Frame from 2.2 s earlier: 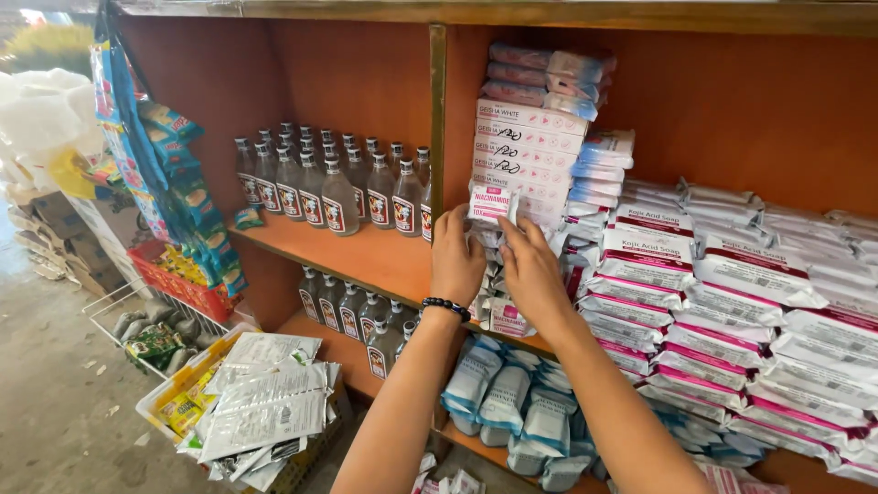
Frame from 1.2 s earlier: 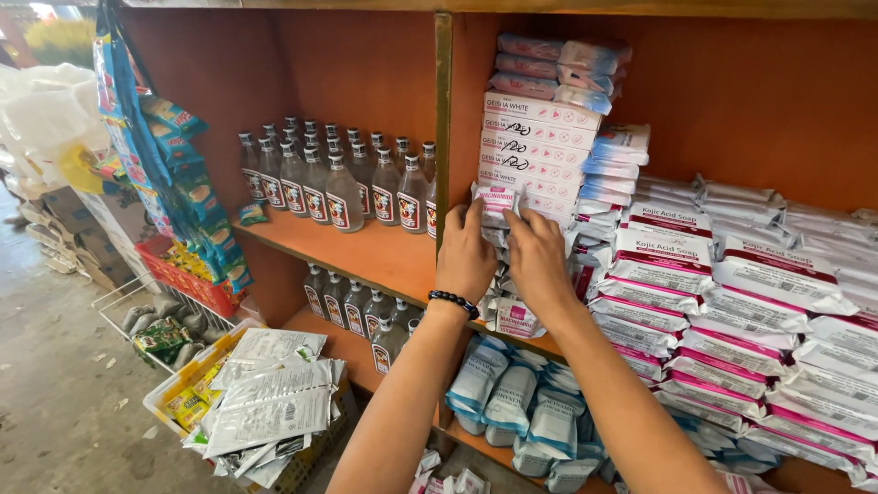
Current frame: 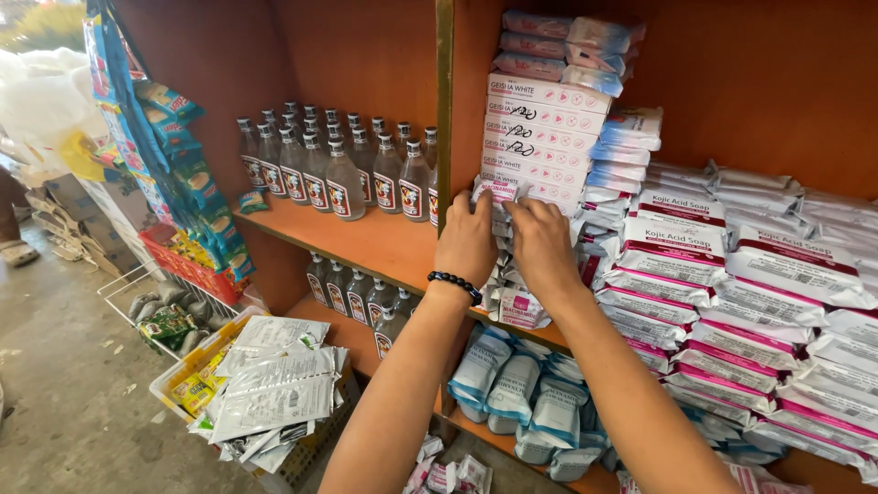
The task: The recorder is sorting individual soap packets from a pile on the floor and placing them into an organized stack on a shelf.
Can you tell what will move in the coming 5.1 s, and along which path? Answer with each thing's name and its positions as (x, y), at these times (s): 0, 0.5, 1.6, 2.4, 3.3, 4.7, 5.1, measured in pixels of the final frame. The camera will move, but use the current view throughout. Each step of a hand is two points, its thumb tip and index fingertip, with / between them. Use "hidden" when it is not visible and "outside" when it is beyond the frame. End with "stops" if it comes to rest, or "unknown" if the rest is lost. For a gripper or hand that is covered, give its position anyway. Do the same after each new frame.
white and pink Niacinamide soap packet: (499, 189) (498, 191) (495, 190) (488, 205) hidden hidden hidden
left hand: (484, 234)/(486, 190) (481, 232)/(485, 192) (483, 240)/(485, 203) (446, 460)/(432, 416) outside outside outside
right hand: (521, 227)/(507, 202) (521, 232)/(507, 205) (518, 234)/(505, 205) (480, 439)/(475, 420) outside outside outside

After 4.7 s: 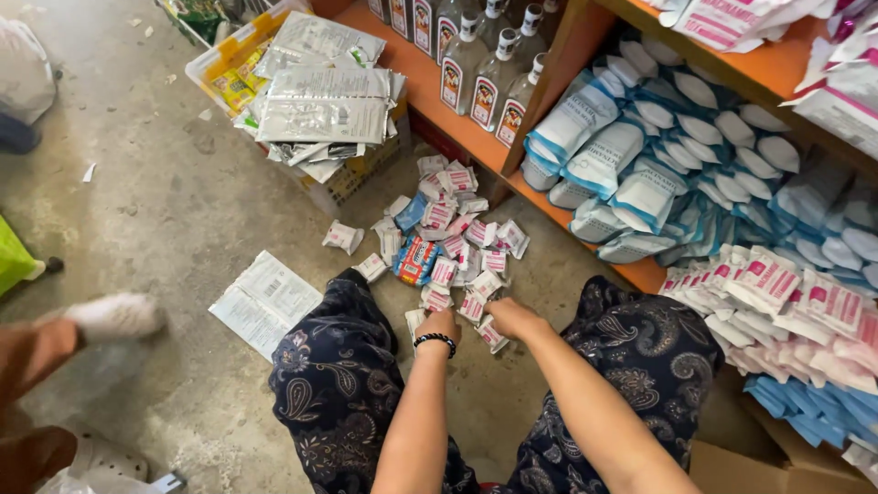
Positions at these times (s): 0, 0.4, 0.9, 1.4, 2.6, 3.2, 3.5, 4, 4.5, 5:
white and pink Niacinamide soap packet: hidden hidden hidden hidden (501, 213) (529, 156) (529, 144) (543, 131) (549, 129) (658, 82)
left hand: (456, 325)/(448, 318) (453, 328)/(446, 324) (461, 299)/(456, 301) (447, 281)/(448, 281) (482, 201)/(482, 196) (514, 172)/(497, 142) (508, 157)/(498, 139) (516, 155)/(509, 133) (518, 153)/(515, 142) (613, 123)/(600, 96)
right hand: (499, 322)/(485, 312) (492, 327)/(480, 316) (492, 322)/(478, 309) (476, 304)/(466, 293) (500, 224)/(511, 197) (553, 158)/(556, 162) (557, 158)/(554, 160) (559, 157)/(560, 149) (561, 165)/(577, 149) (668, 136)/(685, 135)

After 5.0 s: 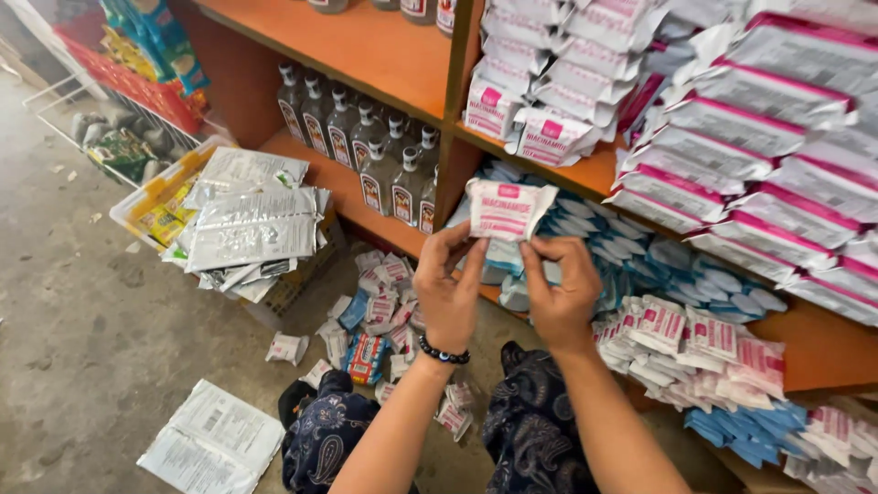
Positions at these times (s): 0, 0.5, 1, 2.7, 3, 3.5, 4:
white and pink Niacinamide soap packet: (506, 210) (618, 49) outside hidden hidden hidden hidden
left hand: (481, 244)/(468, 224) (565, 94)/(560, 77) (596, 20)/outside (552, 86)/(575, 48) (475, 232)/(494, 196) (372, 343)/(353, 324) (417, 444)/(406, 437)
right hand: (526, 246)/(537, 244) (648, 112)/(645, 63) (696, 23)/(672, 24) unknown

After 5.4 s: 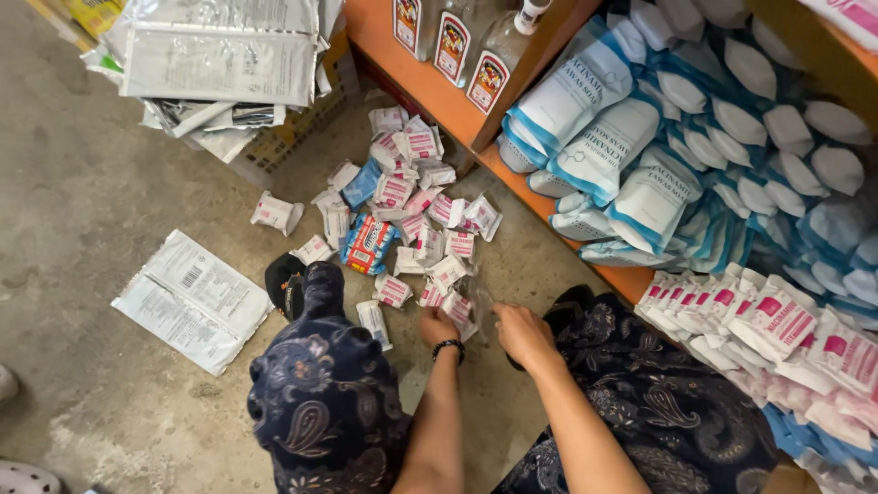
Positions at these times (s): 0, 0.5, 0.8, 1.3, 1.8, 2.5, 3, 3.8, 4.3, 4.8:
white and pink Niacinamide soap packet: (457, 309) (468, 282) (476, 268) (494, 252) (508, 229) (512, 219) (504, 192) (527, 183) (547, 193) (859, 62)
left hand: (442, 308)/(441, 309) (441, 285)/(441, 286) (442, 269)/(443, 267) (475, 254)/(470, 233) (466, 229)/(471, 227) (484, 240)/(476, 217) (476, 215)/(460, 192) (494, 215)/(486, 200) (511, 234)/(502, 203) (707, 145)/(730, 87)
right hand: (499, 323)/(494, 309) (477, 299)/(494, 268) (478, 279)/(492, 250) (531, 245)/(515, 213) (552, 220)/(549, 210) (560, 199)/(562, 195) (519, 234)/(555, 188) (540, 225)/(585, 182) (563, 232)/(595, 205) (817, 175)/(858, 169)

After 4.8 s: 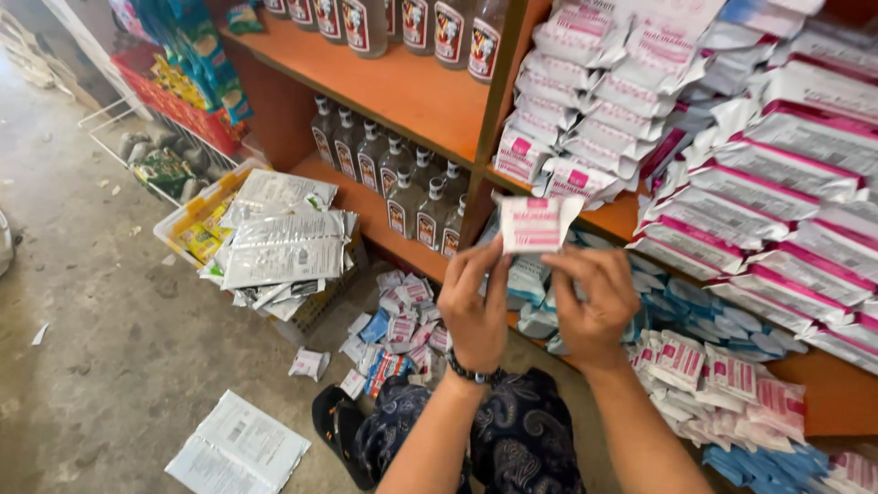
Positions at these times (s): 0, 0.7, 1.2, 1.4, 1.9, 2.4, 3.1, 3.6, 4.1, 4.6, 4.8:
white and pink Niacinamide soap packet: (535, 224) outside outside outside hidden hidden hidden hidden hidden hidden hidden
left hand: (502, 258)/(496, 238) (564, 59)/(552, 14) (562, 62)/outside (555, 69)/(557, 7) (532, 132)/(525, 82) (449, 317)/(452, 299) (476, 432)/(472, 427) (446, 439)/(445, 437) (461, 424)/(455, 421) (466, 416)/(446, 404) (465, 410)/(448, 402)
right hand: (553, 262)/(552, 257) (620, 76)/(619, 29) (611, 86)/(608, 28) (615, 83)/(607, 28) (613, 117)/(592, 62) (470, 337)/(463, 321) (460, 395)/(465, 392) (464, 385)/(466, 385) (486, 403)/(479, 394) (475, 412)/(476, 387) (473, 416)/(476, 394)

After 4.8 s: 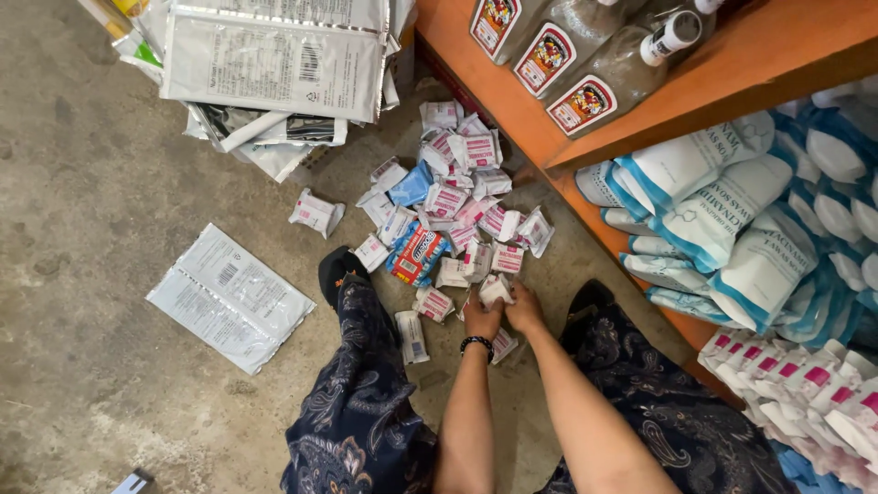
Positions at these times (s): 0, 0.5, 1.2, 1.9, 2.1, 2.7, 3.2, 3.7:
white and pink Niacinamide soap packet: (495, 290) (492, 302) (509, 306) outside (729, 493) outside hidden hidden
left hand: (500, 300)/(479, 282) (473, 293)/(455, 306) (481, 282)/(484, 271) (585, 364)/(588, 328) (568, 339)/(569, 318) (617, 390)/(616, 361) outside unknown
right hand: (502, 300)/(511, 276) (491, 302)/(500, 292) (522, 286)/(523, 263) (675, 354)/(658, 331) (655, 358)/(653, 327) (683, 391)/(700, 378) outside unknown

